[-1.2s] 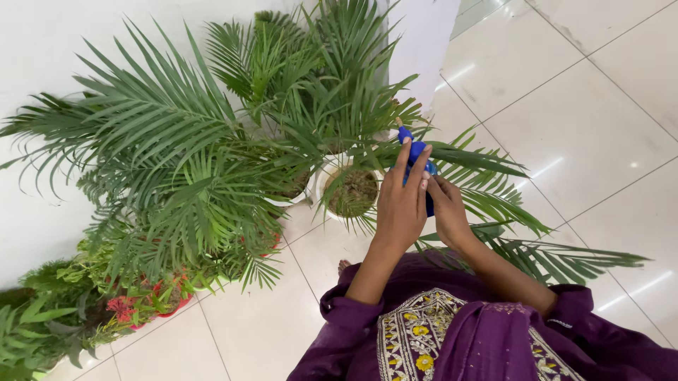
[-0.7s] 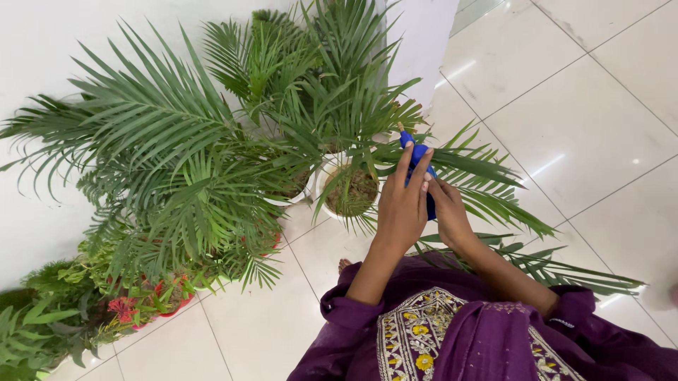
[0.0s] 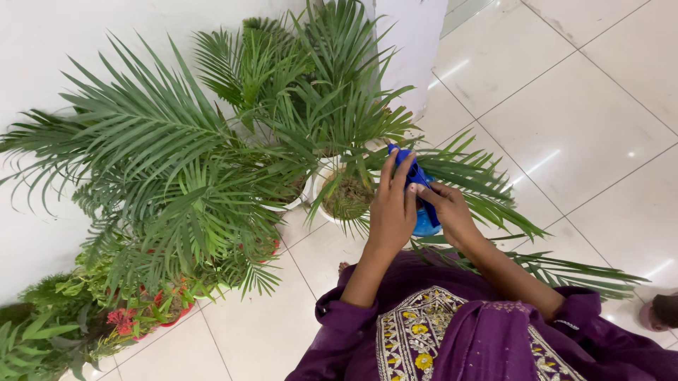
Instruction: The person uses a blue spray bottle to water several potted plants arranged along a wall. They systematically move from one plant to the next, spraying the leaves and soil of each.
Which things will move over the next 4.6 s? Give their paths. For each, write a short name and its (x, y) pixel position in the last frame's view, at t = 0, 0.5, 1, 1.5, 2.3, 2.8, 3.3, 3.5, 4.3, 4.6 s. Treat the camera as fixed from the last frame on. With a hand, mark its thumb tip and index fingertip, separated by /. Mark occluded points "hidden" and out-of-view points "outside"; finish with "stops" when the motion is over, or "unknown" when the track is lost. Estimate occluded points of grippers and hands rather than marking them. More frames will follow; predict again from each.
blue spray bottle: (417, 190) (412, 191) (404, 197) (402, 196) (388, 194) (393, 203) (379, 190) (366, 191) (345, 200) (346, 199)
left hand: (412, 183)/(412, 154) (402, 181)/(403, 157) (393, 179)/(398, 165) (392, 182)/(395, 166) (363, 153)/(368, 129) (390, 175)/(395, 151) (376, 183)/(379, 160) (366, 186)/(369, 164) (346, 197)/(327, 171) (348, 204)/(324, 188)
right hand: (420, 186)/(412, 195) (413, 187)/(406, 195) (402, 195)/(399, 205) (404, 194)/(395, 199) (394, 195)/(388, 202) (402, 185)/(389, 187) (388, 191)/(379, 187) (376, 192)/(362, 190) (355, 196)/(345, 203) (354, 199)/(346, 205)

